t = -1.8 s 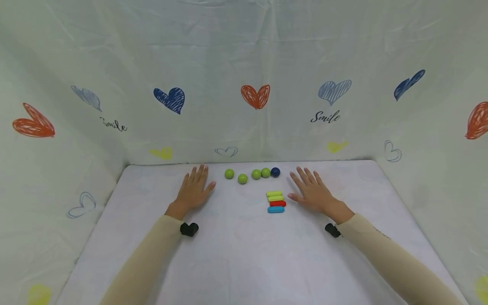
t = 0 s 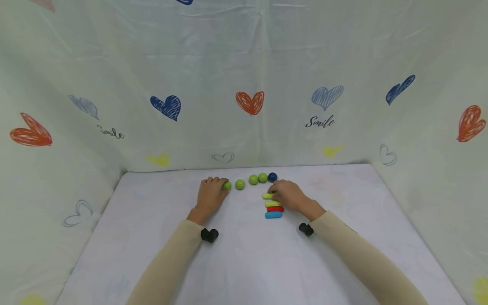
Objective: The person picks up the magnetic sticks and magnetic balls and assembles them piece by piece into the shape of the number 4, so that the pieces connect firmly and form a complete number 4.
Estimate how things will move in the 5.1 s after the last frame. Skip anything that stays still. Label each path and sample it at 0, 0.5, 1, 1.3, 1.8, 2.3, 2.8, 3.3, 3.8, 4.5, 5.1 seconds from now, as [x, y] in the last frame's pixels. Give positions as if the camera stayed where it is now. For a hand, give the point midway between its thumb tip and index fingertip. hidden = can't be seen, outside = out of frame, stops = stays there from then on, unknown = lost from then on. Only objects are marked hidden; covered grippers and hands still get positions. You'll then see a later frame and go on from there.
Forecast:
green magnetic ball: [227, 186] [227, 198] [233, 208] [234, 210] [235, 211] [234, 211] [228, 210] stops
yellow magnetic stick: [268, 196] [261, 201] [248, 208] [246, 209] [246, 211] [245, 210] [241, 209] stops
dark blue magnetic ball: [272, 177] [272, 177] [272, 177] [272, 177] [272, 177] [272, 177] [272, 177] [272, 177] [272, 177] [274, 181] [255, 203]
left hand: [225, 188] [226, 200] [232, 210] [234, 212] [234, 213] [232, 214] [226, 213] stops
right hand: [268, 198] [261, 203] [249, 210] [246, 212] [246, 213] [249, 210] [267, 202] [280, 186] [272, 179] [271, 184] [252, 205]

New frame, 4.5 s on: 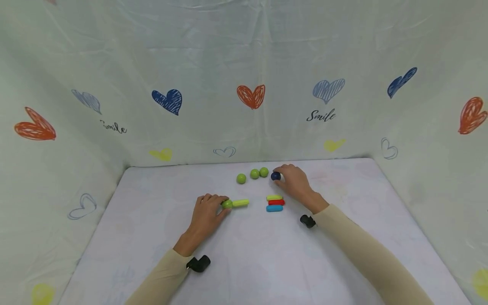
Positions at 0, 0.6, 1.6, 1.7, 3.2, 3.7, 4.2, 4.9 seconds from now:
yellow magnetic stick: [241, 203] [242, 203] [240, 206] [239, 207] [232, 209] stops
dark blue magnetic ball: [275, 176] [256, 197] [253, 206] [252, 208] [230, 223] [235, 223] stops
left hand: [226, 207] [228, 207] [226, 209] [225, 209] [228, 200] [231, 217] [234, 224] [234, 224]
right hand: [272, 179] [253, 200] [248, 209] [248, 210] [231, 225] [249, 215] [272, 201] [275, 197]

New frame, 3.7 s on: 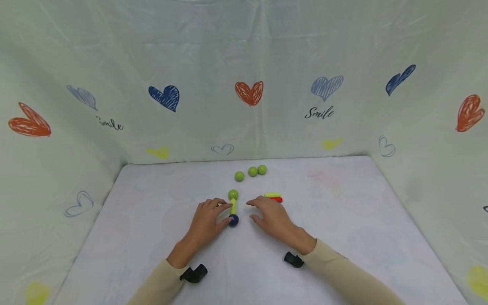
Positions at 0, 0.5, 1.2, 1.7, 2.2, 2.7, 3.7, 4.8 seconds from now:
dark blue magnetic ball: [233, 220] [233, 219] [233, 219] [229, 217] [228, 216] [227, 216] stops
yellow magnetic stick: [273, 195] [272, 195] [271, 195] [270, 193] [270, 192] [270, 191] [238, 214] [237, 214]
right hand: [246, 212] [270, 198] [273, 194] [271, 195] [271, 194] [270, 193] [238, 216] [242, 207]

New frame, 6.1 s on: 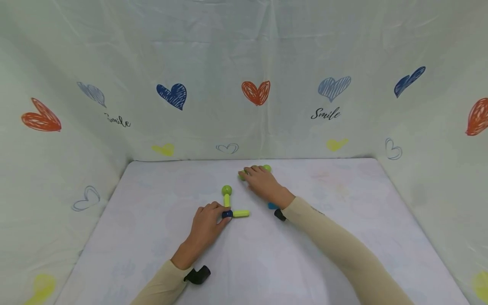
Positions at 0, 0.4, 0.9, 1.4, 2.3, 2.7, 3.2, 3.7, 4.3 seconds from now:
green magnetic ball: [242, 175] [246, 183] [253, 194] [260, 208] [254, 211] stops
right hand: [241, 180] [243, 186] [249, 197] [256, 211] [249, 215] [249, 216] [256, 212] [269, 208] [270, 212]

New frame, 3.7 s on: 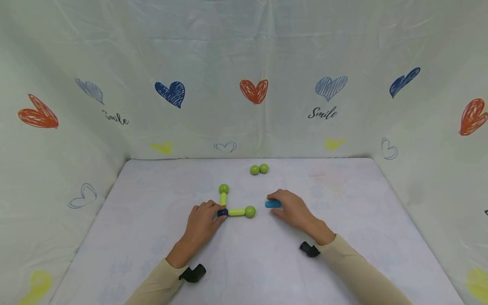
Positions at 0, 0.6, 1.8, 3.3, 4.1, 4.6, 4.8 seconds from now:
light blue magnetic stick: [273, 204] [272, 207] [253, 196] [249, 197] stops
left hand: [222, 215] [222, 215] [222, 214] [226, 213] [248, 216] stops
right hand: [267, 207] [267, 210] [248, 194] [246, 195] [244, 196] [246, 191] [249, 184]

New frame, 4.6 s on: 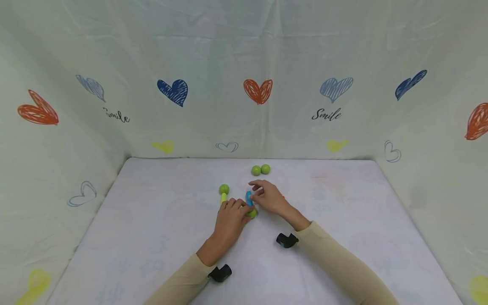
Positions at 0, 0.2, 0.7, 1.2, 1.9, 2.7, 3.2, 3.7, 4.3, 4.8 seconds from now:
green magnetic ball: [265, 169] [265, 169] [265, 169] [265, 169] [265, 169] [267, 170] [257, 180] [251, 183] [249, 185] [248, 186]
right hand: [248, 192] [251, 185] [259, 173] [264, 166] [265, 164] [265, 171] [255, 181] [248, 184] [246, 186] [246, 187]

